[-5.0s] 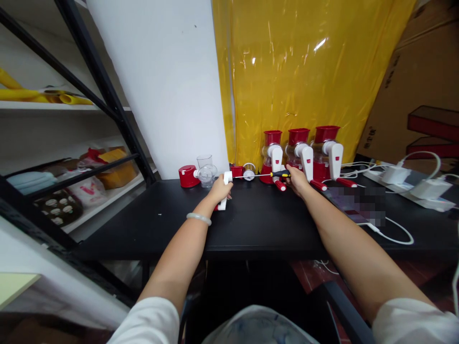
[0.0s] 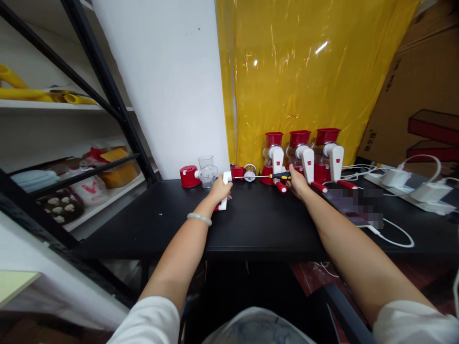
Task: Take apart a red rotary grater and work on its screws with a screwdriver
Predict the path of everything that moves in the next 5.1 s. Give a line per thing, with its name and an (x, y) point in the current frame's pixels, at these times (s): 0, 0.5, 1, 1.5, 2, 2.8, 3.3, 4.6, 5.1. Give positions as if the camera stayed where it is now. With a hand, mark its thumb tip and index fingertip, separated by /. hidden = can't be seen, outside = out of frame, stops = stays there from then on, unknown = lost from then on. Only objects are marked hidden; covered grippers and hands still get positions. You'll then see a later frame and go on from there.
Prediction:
right hand: (287, 163)/(287, 173) (287, 164)/(287, 173) (285, 165)/(286, 172) (284, 166)/(286, 173) (285, 164)/(286, 173) (288, 164)/(288, 170) (281, 170)/(283, 171) (283, 167)/(282, 168) (272, 171)/(275, 173)

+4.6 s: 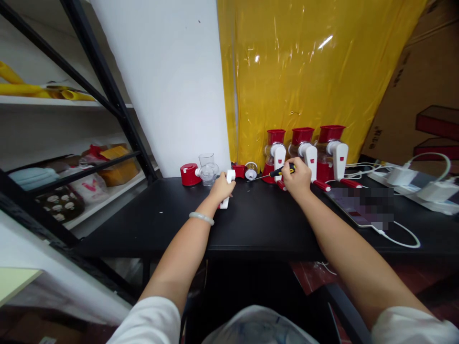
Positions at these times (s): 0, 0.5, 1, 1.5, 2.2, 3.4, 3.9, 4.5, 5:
black and yellow screwdriver: (276, 172) (276, 170) (260, 184) (265, 199) stops
white crank arm with red grip: (227, 189) (228, 190) (229, 188) (240, 181) (244, 181) (234, 192) (215, 191) (208, 196) (224, 189)
flat white crank cover: hidden hidden hidden hidden hidden (250, 180) (220, 183) stops
left hand: (232, 182)/(230, 178) (235, 182)/(231, 179) (235, 170)/(233, 177) (246, 178)/(245, 172) (252, 181)/(246, 172) (242, 171)/(246, 187) (226, 173)/(222, 185) (220, 179)/(211, 188) (233, 168)/(232, 186)
right hand: (286, 165)/(285, 166) (275, 169)/(277, 171) (259, 196)/(259, 193) (252, 178)/(250, 186) (252, 177)/(254, 187) (259, 175)/(260, 183) (257, 179)/(257, 177) (254, 182)/(253, 181) (243, 186)/(239, 184)

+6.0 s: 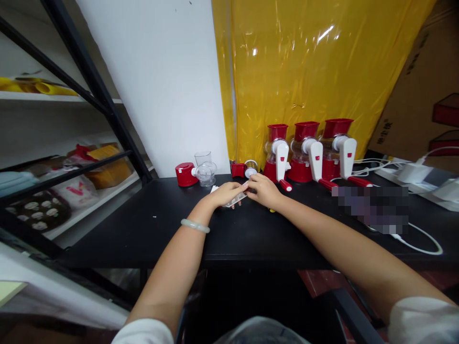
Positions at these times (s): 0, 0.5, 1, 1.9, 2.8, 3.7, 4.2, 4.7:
left hand: (249, 185)/(245, 196) (246, 194)/(245, 196) (246, 194)/(245, 196) (246, 194)/(244, 196) (239, 190)/(241, 198) stops

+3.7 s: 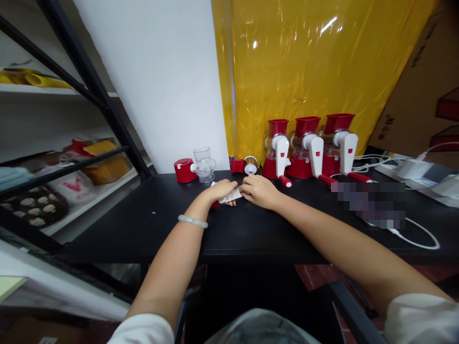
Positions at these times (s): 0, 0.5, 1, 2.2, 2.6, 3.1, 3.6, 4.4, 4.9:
white crank arm with red grip: (232, 195) (232, 196) (235, 195) (235, 187) (235, 186) (236, 186) (242, 188) (246, 191) (248, 190)
left hand: (238, 187)/(239, 199) (238, 190)/(240, 199) (238, 188)/(239, 197) (237, 181)/(235, 191) (236, 181)/(233, 192) (239, 182)/(236, 191) (244, 182)/(243, 190) (248, 187)/(246, 180) (243, 183)/(248, 181)
right hand: (242, 193)/(242, 192) (241, 192)/(243, 193) (247, 186)/(245, 188) (255, 187)/(250, 184) (254, 191)/(247, 189) (255, 192)/(248, 191) (248, 181)/(249, 170) (248, 190)/(247, 187) (251, 190)/(246, 185)

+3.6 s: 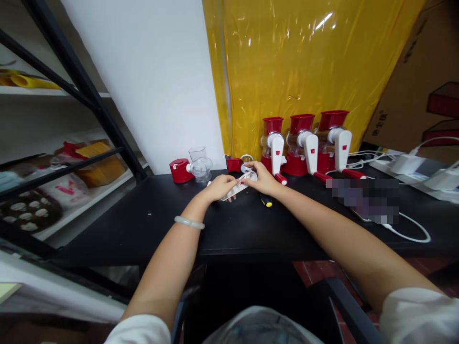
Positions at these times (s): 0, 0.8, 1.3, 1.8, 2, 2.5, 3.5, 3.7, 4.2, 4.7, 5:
white crank arm with red grip: (237, 187) (241, 190) (242, 189) (237, 180) (207, 168) (201, 185) (204, 191) (204, 192) (203, 193) stops
small red plastic clip: hidden hidden hidden (255, 169) (255, 174) (249, 186) (247, 189) (249, 189) (247, 191) stops
left hand: (239, 181)/(239, 189) (243, 186)/(242, 179) (239, 182)/(243, 180) (233, 179)/(233, 180) (218, 171)/(209, 175) (217, 193)/(194, 179) (210, 193)/(205, 191) (209, 196)/(204, 198) (213, 183)/(200, 180) (210, 156)/(201, 146) (205, 160)/(200, 158)
right hand: (243, 180)/(244, 169) (244, 190)/(243, 186) (246, 189)/(241, 184) (251, 168)/(253, 168) (250, 177)/(251, 175) (248, 191)/(246, 188) (245, 191)/(245, 191) (245, 194)/(244, 191) (248, 199)/(240, 191) stops

